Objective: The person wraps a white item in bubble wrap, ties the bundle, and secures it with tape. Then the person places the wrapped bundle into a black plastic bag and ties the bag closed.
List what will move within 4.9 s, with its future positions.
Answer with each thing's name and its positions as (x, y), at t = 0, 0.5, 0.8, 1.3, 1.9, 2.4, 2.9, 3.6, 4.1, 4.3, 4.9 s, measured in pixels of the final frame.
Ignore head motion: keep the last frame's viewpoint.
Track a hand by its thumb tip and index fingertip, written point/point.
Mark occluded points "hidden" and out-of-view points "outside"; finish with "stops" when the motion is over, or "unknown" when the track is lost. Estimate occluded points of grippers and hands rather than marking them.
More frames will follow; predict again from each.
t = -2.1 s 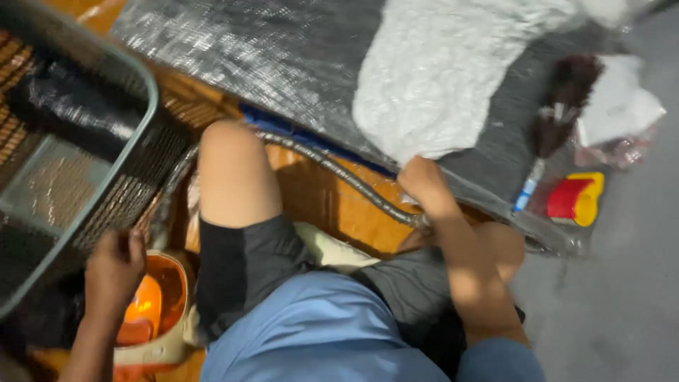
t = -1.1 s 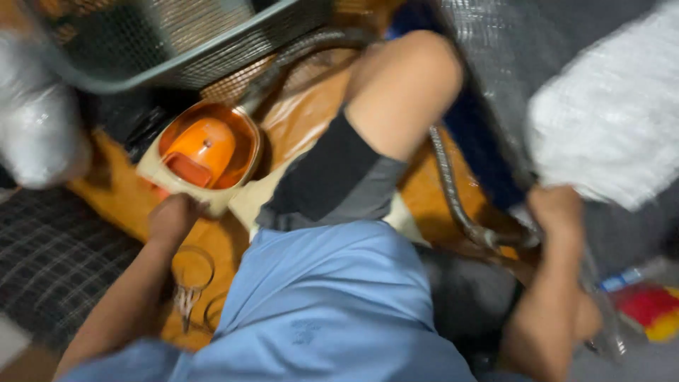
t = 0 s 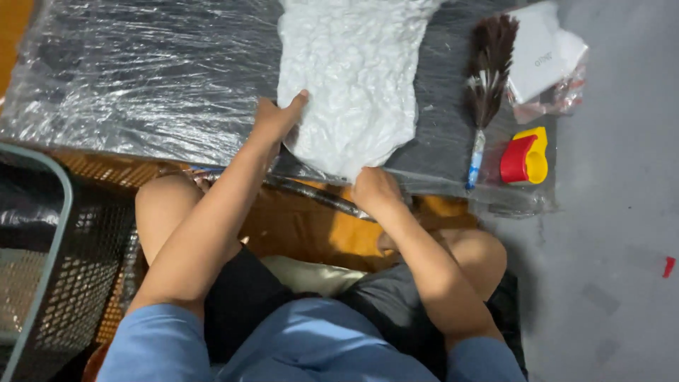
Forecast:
white pillow in clear plastic bag: (350, 74) (349, 65) (331, 35) (321, 66) (341, 11) (335, 73) (336, 76) (345, 61) (363, 54) (329, 58) (343, 55)
left hand: (309, 89)/(277, 103) (322, 68)/(306, 80) (414, 153)/(421, 102) (275, 84)/(270, 110) (420, 158)/(422, 84) (389, 167)/(396, 140) (289, 97)/(265, 100) (291, 73)/(289, 65) (407, 139)/(377, 68) (334, 99)/(278, 51) (302, 145)/(289, 153)
right hand: (351, 187)/(362, 190) (370, 181)/(377, 183) (341, 178)/(344, 176) (343, 178)/(341, 172) (342, 196)/(333, 211) (327, 210)/(333, 198) (336, 195)/(341, 190) (367, 184)/(369, 177) (359, 166)/(354, 161) (362, 152)/(364, 153) (338, 172)/(345, 168)

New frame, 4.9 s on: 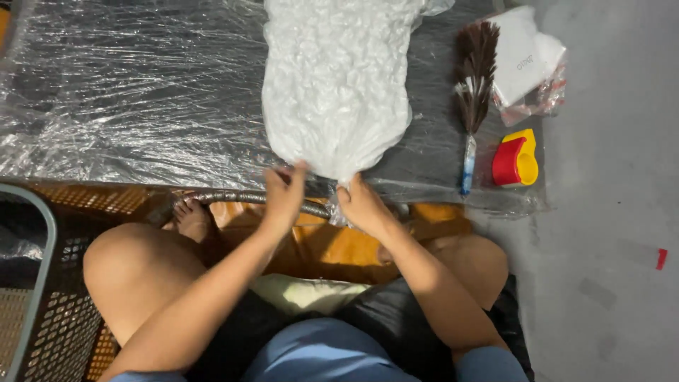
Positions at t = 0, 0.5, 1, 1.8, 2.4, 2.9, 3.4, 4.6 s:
white pillow in clear plastic bag: (337, 69) (337, 73) (346, 76) (363, 94) (364, 93) (364, 92) (321, 91) (330, 109)
strip of clear tape: hidden hidden hidden outside outside outside (560, 219) (341, 197)
left hand: (300, 162)/(286, 169) (341, 196)/(334, 189) (359, 203)/(341, 195) (338, 195)/(340, 200) (340, 199)/(344, 198) (344, 202)/(351, 206) (336, 189)/(344, 195) (333, 191)/(344, 206)
right hand: (339, 187)/(345, 181) (332, 195)/(336, 190) (343, 208)/(344, 196) (406, 238)/(408, 225) outside outside (566, 217)/(568, 231) (357, 200)/(370, 207)

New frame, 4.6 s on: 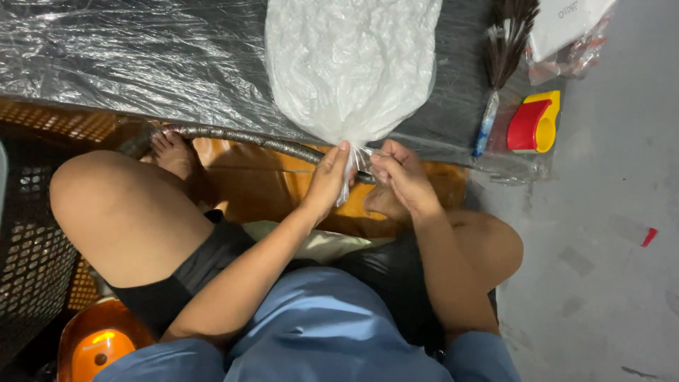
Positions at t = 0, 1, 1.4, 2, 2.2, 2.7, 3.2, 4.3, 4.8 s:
white pillow in clear plastic bag: (352, 42) (350, 48) (350, 53) (347, 58) (349, 54) (356, 43) (355, 41) (354, 70) (354, 75)
strip of clear tape: (366, 155) (361, 164) hidden hidden hidden hidden hidden (380, 179) (383, 179)
left hand: (345, 143)/(355, 160) (344, 147)/(346, 163) (341, 148)/(341, 168) (338, 151)/(341, 167) (342, 160)/(346, 175) (355, 170)/(350, 165) (355, 173)/(355, 164) (371, 179)/(365, 174) (372, 180)/(369, 174)
right hand: (373, 156)/(386, 165) (375, 166)/(374, 166) (339, 164)/(336, 163) (339, 181)/(342, 196) (348, 187)/(357, 205) (320, 172)/(324, 168) (351, 187)/(349, 181) (394, 185)/(391, 180) (394, 182)/(390, 177)

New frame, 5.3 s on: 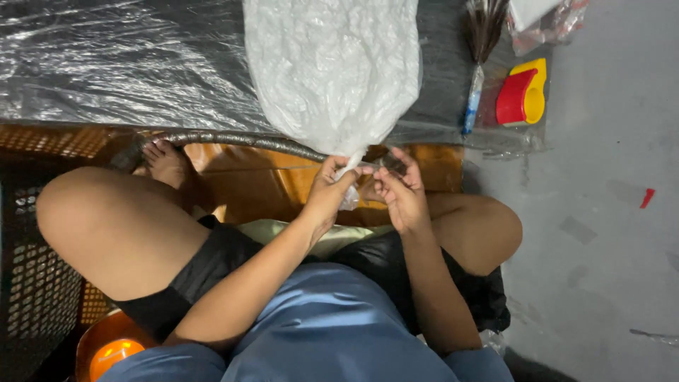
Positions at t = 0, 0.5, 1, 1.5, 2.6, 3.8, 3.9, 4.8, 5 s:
white pillow in clear plastic bag: (331, 51) (330, 37) (329, 35) (330, 23) (327, 21) (342, 41) (352, 51) (355, 21) (351, 3)
left hand: (357, 169)/(352, 165) (358, 168)/(353, 164) (356, 169)/(352, 164) (357, 169)/(356, 168) (351, 159)/(355, 173) (329, 183)/(331, 176) (347, 184)/(360, 160) (360, 137)/(356, 76) (360, 123)/(346, 72)
right hand: (383, 171)/(390, 152) (383, 171)/(379, 158) (374, 169)/(369, 165) (368, 167)/(370, 159) (339, 159)/(341, 158) (361, 170)/(364, 155) (370, 178)/(378, 165) (344, 144)/(379, 79) (333, 131)/(363, 56)

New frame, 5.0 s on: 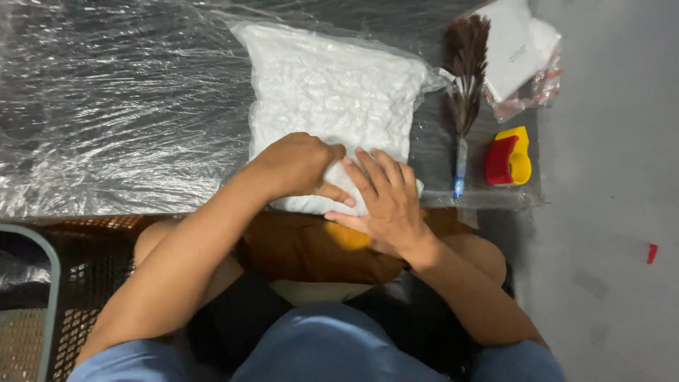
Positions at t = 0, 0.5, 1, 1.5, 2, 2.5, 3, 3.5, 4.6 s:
white pillow in clear plastic bag: (334, 119) (329, 102) (331, 97) (335, 91) (333, 86) (337, 76) (345, 65) (350, 52) (346, 61)
left hand: (347, 208)/(336, 164) (362, 136)/(335, 137) (345, 179)/(340, 104) (348, 162)/(341, 104) (356, 130)/(341, 76) (361, 52)/(321, 60) (357, 21)/(322, 47) outside/(327, 13) outside/(323, 24)
right hand: (325, 215)/(343, 160) (339, 173)/(352, 144) (345, 141)/(353, 134) (349, 135)/(370, 73) (349, 154)/(357, 80) (360, 103)/(363, 50) (367, 17)/(385, 39) outside outside/(360, 25)

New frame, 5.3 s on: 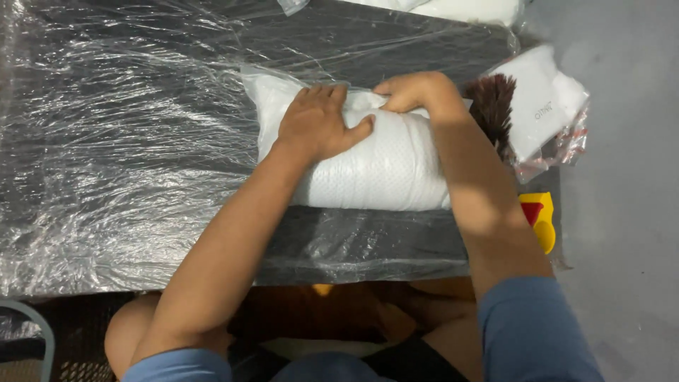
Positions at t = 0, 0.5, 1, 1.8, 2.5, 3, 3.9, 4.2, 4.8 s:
white pillow in clear plastic bag: (361, 146) (364, 150) (363, 165) (364, 198) (374, 191) (372, 196) (375, 205) stops
left hand: (377, 118)/(343, 95) (376, 126)/(343, 107) (374, 155)/(345, 129) (368, 239)/(362, 170) (390, 244)/(377, 180) (380, 250)/(393, 209) (377, 250)/(395, 228) (374, 245)/(391, 222) (377, 250)/(392, 228)
right hand: (372, 117)/(373, 97) (364, 100)/(378, 119) (356, 197)/(378, 127) (362, 238)/(384, 184) (367, 227)/(398, 191) (369, 237)/(397, 209) (373, 245)/(399, 216) (395, 266)/(434, 244) (519, 234)/(528, 237)

